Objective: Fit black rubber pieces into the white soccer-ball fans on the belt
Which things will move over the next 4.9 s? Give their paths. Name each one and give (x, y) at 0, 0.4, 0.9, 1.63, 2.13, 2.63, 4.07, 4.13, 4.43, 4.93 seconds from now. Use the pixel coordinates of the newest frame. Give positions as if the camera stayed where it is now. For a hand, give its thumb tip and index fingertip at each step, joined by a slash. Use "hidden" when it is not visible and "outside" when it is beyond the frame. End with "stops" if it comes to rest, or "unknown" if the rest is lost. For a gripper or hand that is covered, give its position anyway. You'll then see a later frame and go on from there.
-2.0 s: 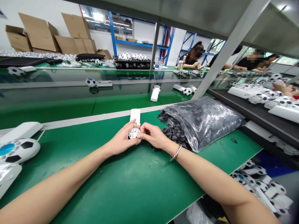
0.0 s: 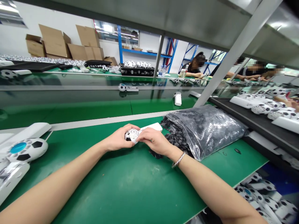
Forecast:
white soccer-ball fan: (140, 133) (141, 131) (133, 114) (155, 101) stops
white soccer-ball fan: hidden hidden hidden hidden hidden (148, 90) (122, 147) (121, 148) (123, 148) (123, 144)
small black rubber piece: hidden hidden hidden hidden hidden hidden (146, 137) (147, 138) (140, 135) (131, 147)
left hand: (135, 143)/(140, 131) (137, 140)/(140, 131) (131, 119)/(127, 112) (147, 131)/(141, 119) unknown
right hand: (141, 139)/(137, 142) (138, 138)/(140, 135) (141, 137)/(142, 133) unknown

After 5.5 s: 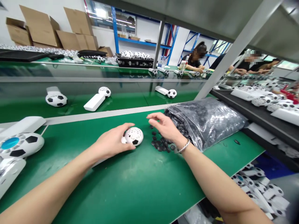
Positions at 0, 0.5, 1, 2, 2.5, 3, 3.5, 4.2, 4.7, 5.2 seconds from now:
white soccer-ball fan: (127, 139) (124, 133) (123, 130) (124, 128) (122, 129) (128, 129) (130, 131) (131, 131) (132, 130) (128, 125)
small black rubber piece: (135, 142) (127, 141) (124, 136) hidden hidden hidden hidden hidden hidden hidden
small black rubber piece: hidden hidden (154, 131) (134, 136) (133, 137) hidden hidden hidden hidden hidden
left hand: (133, 144)/(134, 126) (120, 133)/(134, 124) (118, 130)/(133, 123) (136, 140)/(133, 124) (135, 140)/(132, 124) (137, 144)/(136, 126) (138, 149)/(141, 133) (141, 146)/(141, 132) (138, 142)/(142, 132) (132, 137)/(132, 124)
right hand: (149, 123)/(147, 120) (151, 126)/(148, 125) (155, 131)/(154, 131) (136, 137)/(140, 134) (151, 126)/(152, 128) (153, 133)/(152, 135) (143, 141)/(138, 146) (138, 141)/(143, 140) (137, 139)/(142, 141) (157, 136)/(156, 135)

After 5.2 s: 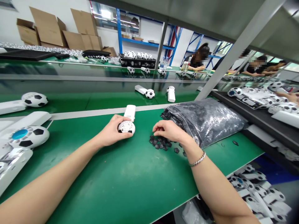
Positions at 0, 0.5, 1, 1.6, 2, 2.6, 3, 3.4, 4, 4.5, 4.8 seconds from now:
white soccer-ball fan: (128, 123) (131, 125) (133, 127) (132, 127) (133, 128) (136, 127) (123, 94) (142, 96) stops
white soccer-ball fan with blue centre and open handle: (21, 149) (21, 149) (21, 149) (21, 149) (21, 149) (21, 149) (21, 149) (11, 156) (77, 145) (123, 150) (128, 134)
left hand: (131, 134)/(131, 121) (130, 137)/(134, 124) (129, 139)/(136, 127) (134, 137)/(136, 127) (135, 138)/(136, 129) (134, 138)/(138, 131) (132, 103)/(124, 92) (56, 131)/(39, 114) (91, 147)/(88, 138) (129, 157)/(128, 144) (134, 140)/(133, 127)
right hand: (155, 133)/(155, 133) (151, 133)/(149, 135) (142, 135)/(137, 135) (136, 135)/(135, 134) (135, 135)/(137, 134) (135, 135)/(138, 133) (149, 122)/(150, 117) (165, 128)/(163, 127) (154, 128)/(155, 129) (156, 129)/(157, 130) (151, 133)/(149, 132)

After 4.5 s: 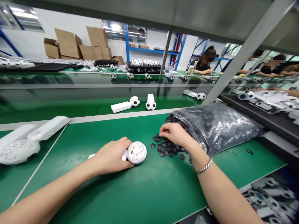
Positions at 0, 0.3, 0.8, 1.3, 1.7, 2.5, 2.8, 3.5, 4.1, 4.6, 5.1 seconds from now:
white soccer-ball fan with blue centre and open handle: (128, 154) (133, 139) (133, 141) (132, 142) (132, 140) (131, 139) (132, 137) (130, 134) stops
small black rubber piece: hidden (154, 137) (151, 134) (147, 137) (143, 140) (140, 140) (137, 143) (133, 140) (131, 140) hidden hidden
small black rubber piece: hidden hidden hidden hidden hidden hidden hidden (150, 133) (144, 141) (141, 140) hidden
left hand: (133, 161)/(133, 149) (139, 144)/(138, 131) (141, 148)/(138, 133) (141, 148)/(139, 133) (139, 146)/(137, 133) (142, 143)/(138, 133) (132, 140)/(141, 129) (129, 136)/(141, 127) (134, 144)/(141, 127) (143, 143)/(141, 128) (143, 145)/(142, 130)
right hand: (161, 134)/(161, 135) (155, 138)/(154, 137) (153, 135)/(151, 135) (150, 138)/(147, 138) (146, 140)/(145, 140) (143, 138)/(146, 133) (162, 135)/(161, 135) (152, 134)/(147, 132) (146, 143)/(145, 143) (143, 141)/(145, 141) (152, 146)/(154, 143)

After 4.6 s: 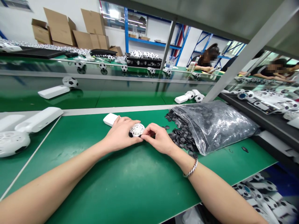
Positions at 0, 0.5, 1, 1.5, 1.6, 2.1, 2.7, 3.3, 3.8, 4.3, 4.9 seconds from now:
white soccer-ball fan with blue centre and open handle: (130, 128) (130, 128) (130, 128) (138, 129) (138, 129) (139, 127) (137, 128) (138, 127) (141, 129) (141, 132) (140, 131)
left hand: (142, 139)/(141, 123) (142, 141)/(142, 126) (143, 143)/(141, 124) (140, 146)/(146, 129) (143, 148)/(147, 129) (142, 141)/(146, 127) (141, 140)/(143, 125) (138, 141)/(142, 126) (136, 143)/(142, 127) (136, 144)/(141, 129) (141, 144)/(142, 132)
right hand: (143, 136)/(145, 136) (151, 142)/(154, 139) (151, 140)/(150, 140) (146, 139)/(139, 141) (143, 141)/(139, 142) (142, 138)/(142, 131) (140, 138)/(139, 123) (157, 138)/(158, 136) (157, 142)/(156, 140) (146, 138)/(145, 137) (140, 137)/(142, 138)

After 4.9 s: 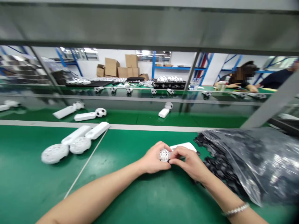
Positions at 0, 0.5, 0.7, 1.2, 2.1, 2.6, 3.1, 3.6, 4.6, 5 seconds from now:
white soccer-ball fan with blue centre and open handle: (171, 153) (171, 153) (173, 154) (173, 153) (173, 154) (174, 154) (156, 112) (162, 115) stops
white soccer-ball fan: (89, 138) (89, 138) (89, 138) (89, 138) (89, 138) (89, 138) (89, 138) (89, 138) (160, 151) (161, 151)
left hand: (170, 167)/(172, 153) (171, 167)/(171, 153) (171, 166)/(172, 154) (170, 165)/(171, 153) (171, 165)/(172, 153) (171, 164)/(172, 154) (156, 121)/(155, 114) (128, 140)/(130, 126) (174, 158)/(170, 140) (169, 158)/(169, 139)

